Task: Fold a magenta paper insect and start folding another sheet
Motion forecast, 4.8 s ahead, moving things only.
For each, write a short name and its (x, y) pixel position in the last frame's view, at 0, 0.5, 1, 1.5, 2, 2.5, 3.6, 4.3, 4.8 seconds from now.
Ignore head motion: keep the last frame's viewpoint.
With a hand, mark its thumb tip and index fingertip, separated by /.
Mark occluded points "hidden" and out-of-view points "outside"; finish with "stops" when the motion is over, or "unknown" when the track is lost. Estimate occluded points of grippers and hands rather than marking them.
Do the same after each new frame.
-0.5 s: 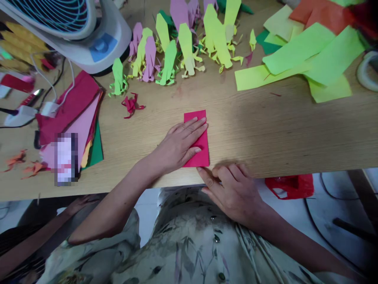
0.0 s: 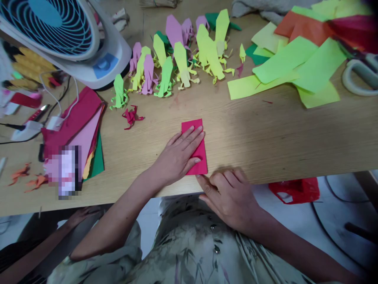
folded magenta paper sheet: (194, 148) (194, 148) (194, 148) (194, 148) (194, 149) (194, 148) (191, 150) (191, 139) (191, 140)
left hand: (201, 160)/(207, 134) (203, 162)/(209, 134) (201, 161)/(208, 134) (199, 158)/(208, 134) (203, 166)/(207, 134) (205, 160)/(208, 135) (212, 153)/(207, 128) (204, 140)/(204, 117) (208, 123)/(202, 103)
right hand: (201, 192)/(199, 177) (200, 191)/(199, 177) (200, 192)/(199, 177) (201, 191)/(199, 178) (201, 190)/(198, 177) (202, 189)/(200, 178) (207, 186)/(203, 173) (203, 176)/(200, 164) (203, 176)/(201, 165)

